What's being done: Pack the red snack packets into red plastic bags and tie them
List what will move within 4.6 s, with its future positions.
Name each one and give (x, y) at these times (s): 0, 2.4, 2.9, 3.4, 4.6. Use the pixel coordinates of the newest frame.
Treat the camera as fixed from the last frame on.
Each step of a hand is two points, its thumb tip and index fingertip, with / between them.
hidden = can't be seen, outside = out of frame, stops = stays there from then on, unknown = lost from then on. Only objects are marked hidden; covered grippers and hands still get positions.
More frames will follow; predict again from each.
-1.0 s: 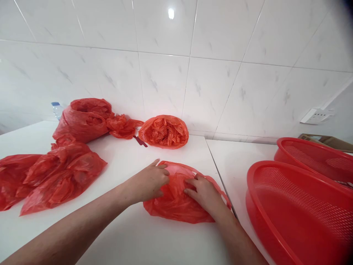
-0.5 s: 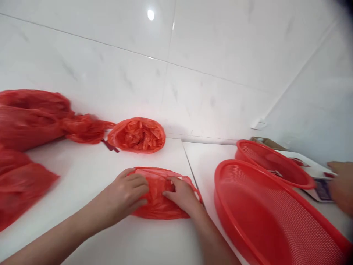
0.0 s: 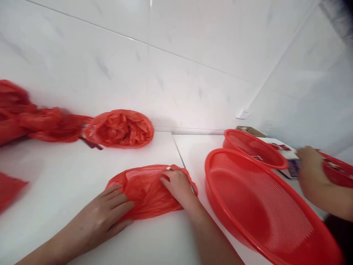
red plastic basket: (262, 206) (262, 206) (262, 206) (262, 206) (250, 165)
red plastic basket with white sticker: (254, 149) (254, 149) (218, 138) (191, 129) (247, 210)

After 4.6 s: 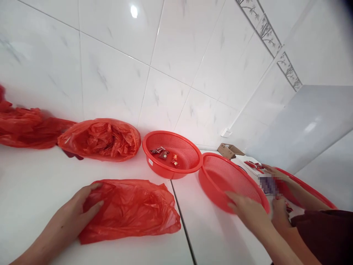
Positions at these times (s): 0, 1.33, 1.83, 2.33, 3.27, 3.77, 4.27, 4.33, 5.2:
red plastic bag: (131, 211) (124, 201) (127, 201) (126, 201) (122, 203) (133, 198) (134, 198) stops
red plastic basket: (232, 184) (222, 168) stops
handful of red snack packets: (159, 152) (159, 152) (159, 152) (151, 164) (130, 195) stops
handful of red snack packets: (172, 160) (172, 160) (172, 160) hidden hidden hidden (200, 192) (202, 179) (137, 194)
left hand: (102, 199)/(100, 186) (98, 194)/(94, 178) (99, 196)/(95, 179) (100, 196)/(97, 179) (95, 202)/(97, 179) (98, 199)/(98, 179) (94, 203)/(98, 179) (94, 203)/(98, 179) (93, 206)/(98, 180)
right hand: (233, 201)/(226, 195) (232, 242)/(226, 227) (220, 213)/(222, 208) unknown

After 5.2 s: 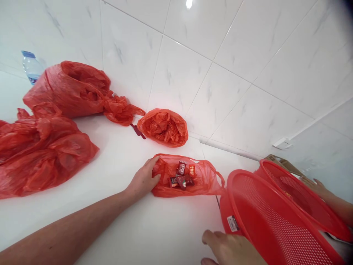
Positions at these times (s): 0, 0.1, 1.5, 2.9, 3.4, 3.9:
red plastic bag: (185, 177) (184, 177) (213, 202) (209, 189) (203, 186) (191, 188)
left hand: (157, 174)/(160, 156) (158, 174)/(160, 156) (178, 120)/(173, 128) (210, 166)/(220, 150) (191, 147)/(194, 152) (188, 153)/(190, 157)

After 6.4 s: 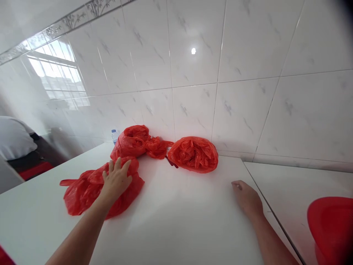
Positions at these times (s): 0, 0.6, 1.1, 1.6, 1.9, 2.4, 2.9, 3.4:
red plastic bag: hidden hidden hidden hidden hidden (208, 170) (207, 181) (221, 199)
red bag stuffed with plastic bags: (193, 155) (193, 155) (193, 158) (203, 163) (202, 164) (204, 163) (200, 153) (202, 151)
left hand: (129, 175)/(131, 162) (189, 161)/(188, 147) (183, 155)/(185, 153) (198, 162)/(198, 162) (200, 166)/(203, 155) (200, 169)/(208, 157) (201, 157)/(204, 147) (196, 159)/(200, 150)
right hand: (235, 185)/(232, 186) (236, 184)/(232, 185) (236, 183)/(233, 185) (205, 181)/(200, 170) (208, 183)/(212, 169) (209, 176)/(210, 168) (216, 205)/(216, 205) (233, 206)/(239, 219)

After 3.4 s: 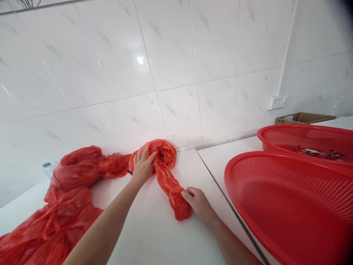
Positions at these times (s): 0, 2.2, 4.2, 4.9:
red plastic bag: (174, 191) (185, 187) (179, 198) (175, 195)
red bag stuffed with plastic bags: (156, 155) (147, 158) stops
left hand: (152, 164)/(155, 155) (158, 191)/(157, 188) (153, 206)/(159, 206) unknown
right hand: (183, 192)/(189, 200) (194, 182)/(192, 194) (189, 197)/(191, 187) (188, 187)/(190, 184)

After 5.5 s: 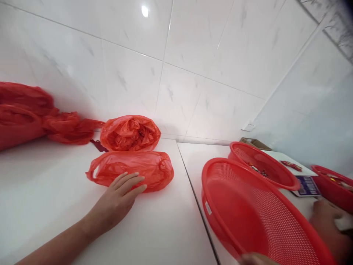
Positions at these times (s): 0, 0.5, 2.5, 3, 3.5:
red plastic basket: (262, 166) (262, 166) hidden (269, 234) (259, 212)
red plastic basket with white sticker: (240, 203) (241, 205) hidden (249, 156) (249, 156)
left hand: (132, 194)/(146, 189) (144, 212)/(156, 212) unknown

